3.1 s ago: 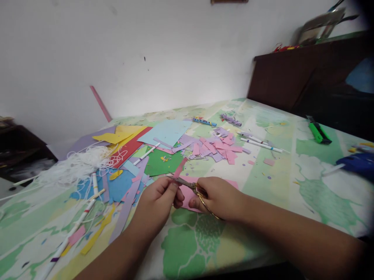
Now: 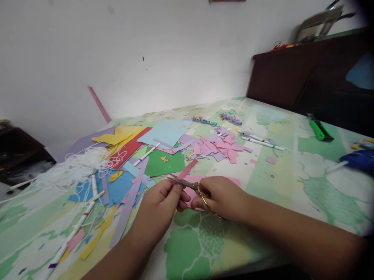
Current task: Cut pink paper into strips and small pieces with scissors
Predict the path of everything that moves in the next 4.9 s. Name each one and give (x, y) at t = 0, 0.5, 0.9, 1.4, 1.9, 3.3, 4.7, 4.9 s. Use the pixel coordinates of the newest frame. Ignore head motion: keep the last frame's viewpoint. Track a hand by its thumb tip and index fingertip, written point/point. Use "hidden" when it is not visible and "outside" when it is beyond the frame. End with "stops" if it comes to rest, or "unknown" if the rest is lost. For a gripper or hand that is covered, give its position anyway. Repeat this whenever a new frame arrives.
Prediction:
narrow pink paper strip: (186, 171) (185, 166) (190, 167) (188, 171) (190, 170) (191, 165) (190, 170) (191, 172)
left hand: (184, 184)/(188, 195) (180, 183)/(185, 193) (184, 185)/(190, 193) (183, 181)/(188, 192) (183, 180)/(187, 193) (187, 181)/(189, 196) (182, 182)/(184, 203) (182, 182)/(182, 202)

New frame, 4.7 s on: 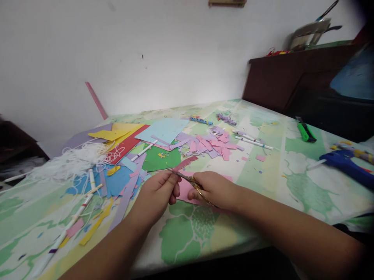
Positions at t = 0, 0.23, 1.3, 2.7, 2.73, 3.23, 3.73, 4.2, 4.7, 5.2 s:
gold-handled scissors: (191, 180) (190, 179) (190, 180) (223, 139) (224, 140) (226, 135) (221, 138) (223, 136) (224, 138) (236, 130)
narrow pink paper strip: (185, 163) (186, 165) (180, 171) hidden hidden hidden hidden hidden hidden hidden
pink paper sheet: (187, 190) (187, 190) (187, 190) (187, 190) (187, 190) (203, 185) (197, 172) (188, 153) (190, 188) (200, 184)
left hand: (177, 174)/(178, 193) (177, 174)/(177, 192) (175, 173)/(177, 175) (180, 173)/(180, 172) (180, 173)/(180, 171) (187, 187)/(183, 169) (179, 176)/(174, 183) (174, 165)/(176, 161) (168, 159)/(189, 160) (207, 136)/(205, 142)
right hand: (189, 195)/(197, 193) (189, 194)/(197, 192) (187, 195)/(199, 192) (221, 147)/(225, 149) (221, 146)/(227, 149) (220, 138)/(228, 146) (214, 142)/(222, 151) (212, 147)/(216, 148) (212, 157)/(218, 157) (221, 144)/(226, 146)

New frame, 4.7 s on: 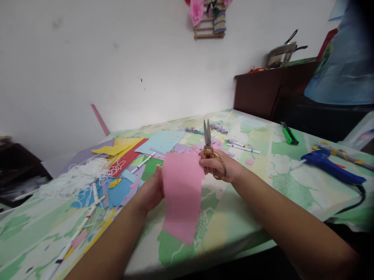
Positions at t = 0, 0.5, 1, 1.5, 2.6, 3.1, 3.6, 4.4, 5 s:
gold-handled scissors: (209, 146) (218, 139) (206, 149) (203, 153) (204, 153) (205, 154) (204, 153) (210, 151) (210, 148)
pink paper sheet: (183, 192) (191, 187) (183, 153) (182, 154) (190, 154) (190, 153) (189, 152) (198, 152) (197, 157)
left hand: (162, 167)/(182, 167) (191, 146)/(192, 150) (169, 136)/(171, 135) (174, 136)/(173, 134) (182, 141)/(181, 139) (181, 140)/(180, 138) (181, 140)/(180, 138) (194, 137)/(194, 138) (194, 133)/(192, 132)
right hand: (200, 163)/(205, 163) (206, 152)/(211, 153) (201, 154)/(209, 161) (196, 162)/(206, 164) (197, 161)/(208, 165) (195, 160)/(211, 165) (194, 160)/(207, 167) (202, 153)/(206, 162) (202, 153)/(209, 162)

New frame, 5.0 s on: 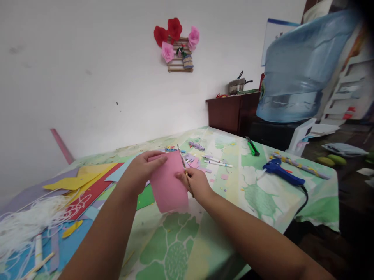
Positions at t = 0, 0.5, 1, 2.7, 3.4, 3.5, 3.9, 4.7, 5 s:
gold-handled scissors: (185, 169) (187, 166) (200, 160) (188, 165) (202, 155) (205, 154) (206, 154) (201, 157) (194, 162)
pink paper sheet: (169, 183) (167, 186) (177, 166) (150, 182) (172, 187) (172, 184) (157, 152) (166, 164) (184, 178)
left hand: (166, 158)/(166, 156) (159, 161)/(160, 159) (172, 175)/(174, 176) (151, 164)/(153, 166) (169, 167)/(159, 151) (165, 167)/(159, 157) (158, 162)/(161, 162) (189, 182)/(192, 183) (179, 181)/(181, 166)
right hand: (178, 175)/(186, 184) (178, 173)/(180, 178) (189, 162)/(191, 164) (180, 173)/(181, 175) (190, 162)/(189, 163) (194, 159)/(192, 159) (199, 153)/(194, 158) (191, 164)/(194, 165) (191, 174)/(191, 173)

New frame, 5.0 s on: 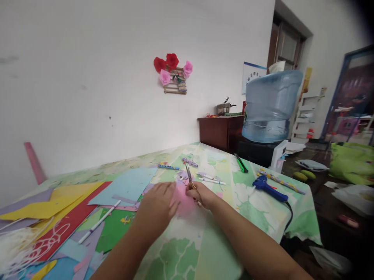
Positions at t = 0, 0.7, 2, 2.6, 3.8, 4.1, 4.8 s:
gold-handled scissors: (191, 181) (194, 178) (184, 197) (184, 197) (183, 197) (183, 198) (187, 190)
pink paper sheet: (182, 200) (176, 220) (159, 190) (155, 189) (155, 193) (155, 193) (157, 220)
left hand: (179, 204)/(179, 187) (174, 207)/(172, 213) (154, 187)/(155, 187) (150, 184)/(150, 183) (150, 187)/(151, 186) (149, 187)/(150, 186) (155, 210)/(154, 212)
right hand: (188, 195)/(188, 193) (188, 190)/(188, 189) (180, 205)/(193, 205) (180, 204)/(193, 205) (178, 208)/(192, 208) (178, 211)/(192, 208) (179, 203)/(181, 200)

